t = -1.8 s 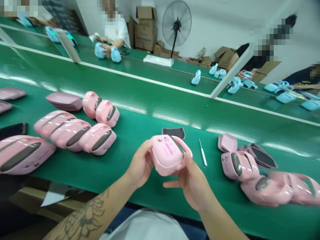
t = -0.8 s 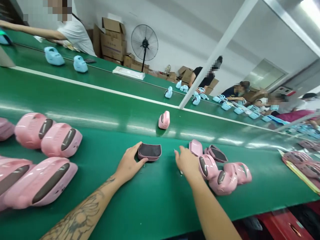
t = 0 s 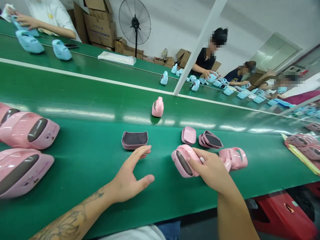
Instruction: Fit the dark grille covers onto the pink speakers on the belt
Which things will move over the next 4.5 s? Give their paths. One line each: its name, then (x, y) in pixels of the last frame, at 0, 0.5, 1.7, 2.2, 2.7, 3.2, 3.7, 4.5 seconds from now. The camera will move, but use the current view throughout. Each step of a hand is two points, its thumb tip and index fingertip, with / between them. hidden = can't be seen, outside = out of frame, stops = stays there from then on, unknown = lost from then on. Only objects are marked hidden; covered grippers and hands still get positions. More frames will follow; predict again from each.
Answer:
pink speaker with handle: (186, 161) (117, 181) (113, 177) (116, 179) (131, 180) (140, 180) (146, 179) (135, 181)
small white screwdriver: (201, 159) (141, 162) (128, 185) (143, 187) (146, 187) (153, 190) (161, 167) (168, 148)
pink printed speaker cover: (179, 164) (111, 191) (111, 190) (115, 192) (141, 182) (148, 179) (148, 181) (147, 184)
left hand: (152, 177)/(151, 149) (101, 166)/(117, 162) (92, 170)/(106, 161) (101, 172)/(110, 165) (129, 187)/(125, 167) (144, 189)/(136, 164) (157, 184)/(146, 170) (140, 188)/(126, 159)
right hand: (187, 156)/(185, 161) (146, 161)/(140, 159) (140, 189)/(129, 184) (145, 188)/(136, 184) (145, 186)/(141, 172) (161, 193)/(150, 187) (170, 191)/(159, 182) (171, 150)/(168, 144)

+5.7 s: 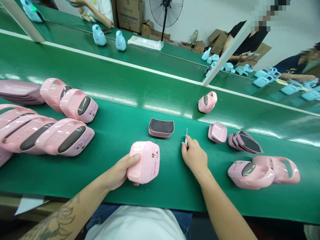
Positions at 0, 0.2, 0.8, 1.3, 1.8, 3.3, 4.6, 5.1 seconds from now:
pink speaker with handle: (144, 162) (146, 164) (145, 174) (140, 173) (143, 167) (149, 171) (149, 176) (148, 178)
pink printed speaker cover: (153, 162) (155, 165) (153, 178) (165, 176) (156, 170) (158, 173) (157, 181) (156, 183)
left hand: (142, 153)/(151, 161) (147, 154)/(155, 156) (148, 166)/(157, 160) (144, 170)/(155, 164) (146, 159)/(155, 155) (157, 171)/(162, 155) (160, 187)/(153, 155) (160, 183)/(153, 156)
right hand: (185, 144)/(187, 136) (162, 176)/(171, 143) (149, 198)/(153, 156) (151, 200)/(155, 156) (149, 197)/(159, 149) (154, 194)/(158, 152) (150, 202)/(157, 159) (146, 204)/(156, 160)

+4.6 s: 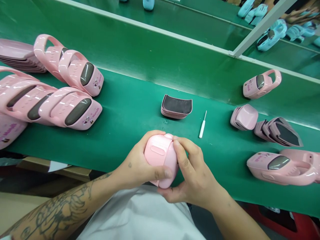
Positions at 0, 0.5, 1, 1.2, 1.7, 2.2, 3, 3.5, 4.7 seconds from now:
pink speaker with handle: (160, 159) (159, 160) (161, 152) (163, 150) (163, 149) (161, 156) (151, 140) (162, 142) (159, 153)
pink printed speaker cover: (170, 165) (168, 166) (169, 157) (171, 154) (171, 153) (170, 160) (156, 146) (161, 158) hidden
left hand: (175, 173)/(165, 136) (173, 167)/(164, 137) (174, 153)/(167, 135) (179, 158)/(169, 135) (180, 154)/(170, 134) (177, 165)/(161, 134) (147, 161)/(138, 116) (156, 148)/(160, 134) (157, 166)/(167, 136)
right hand: (161, 183)/(171, 142) (156, 184)/(170, 142) (156, 187)/(173, 130) (158, 180)/(174, 128) (158, 173)/(171, 129) (157, 183)/(175, 137) (177, 167)/(161, 136) (172, 163)/(175, 130) (159, 173)/(164, 135)

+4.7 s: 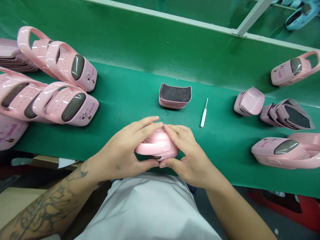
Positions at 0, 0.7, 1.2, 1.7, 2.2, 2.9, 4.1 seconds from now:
pink speaker with handle: (157, 144) (152, 142) (152, 142) (152, 143) (146, 142) (148, 143) (148, 139)
left hand: (156, 157)/(164, 126) (159, 158)/(158, 130) (156, 158)/(158, 133) (156, 155)/(154, 132) (150, 155)/(147, 131) (152, 154)/(151, 131) (155, 152)/(153, 123)
right hand: (158, 163)/(161, 126) (158, 160)/(156, 125) (158, 156)/(153, 120) (153, 157)/(149, 125) (150, 157)/(147, 122) (152, 156)/(147, 126) (154, 151)/(147, 121)

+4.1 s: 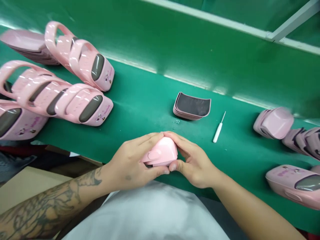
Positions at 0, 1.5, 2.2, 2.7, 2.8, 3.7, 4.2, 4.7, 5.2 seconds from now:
pink speaker with handle: (161, 153) (172, 150) (171, 161) (164, 157) (166, 156) (166, 159) (164, 149) (179, 155) (185, 167)
pink printed speaker cover: hidden (169, 161) hidden hidden hidden hidden hidden (168, 163) (181, 181)
left hand: (166, 165)/(169, 136) (169, 169)/(166, 130) (171, 185)/(176, 140) (164, 174)/(167, 136) (161, 168)/(165, 134) (150, 146)/(169, 143) (154, 126)/(170, 135) (157, 123)/(165, 130) (188, 192)/(177, 141)
right hand: (167, 168)/(162, 133) (185, 164)/(199, 137) (169, 172)/(168, 145) (165, 166)/(165, 138) (168, 166)/(169, 136) (163, 171)/(164, 143) (162, 165)/(168, 135) (178, 161)/(196, 131) (200, 179)/(209, 137)

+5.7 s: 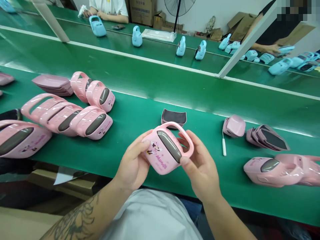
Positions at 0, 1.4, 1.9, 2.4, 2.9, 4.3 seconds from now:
pink speaker with handle: (166, 149) (196, 76) (207, 84) stops
pink speaker with handle: (273, 171) (273, 171) (271, 164) (201, 158) (160, 144) (171, 145)
left hand: (150, 138)/(155, 132) (166, 121)/(165, 105) (165, 113)/(163, 100) (195, 172)/(196, 134) (150, 130)/(164, 138) (174, 158)/(166, 130)
right hand: (180, 156)/(186, 132) (192, 84)/(198, 80) (289, 156)/(289, 156) (212, 150)/(202, 131) (219, 141)/(221, 140) (181, 149)/(184, 125)

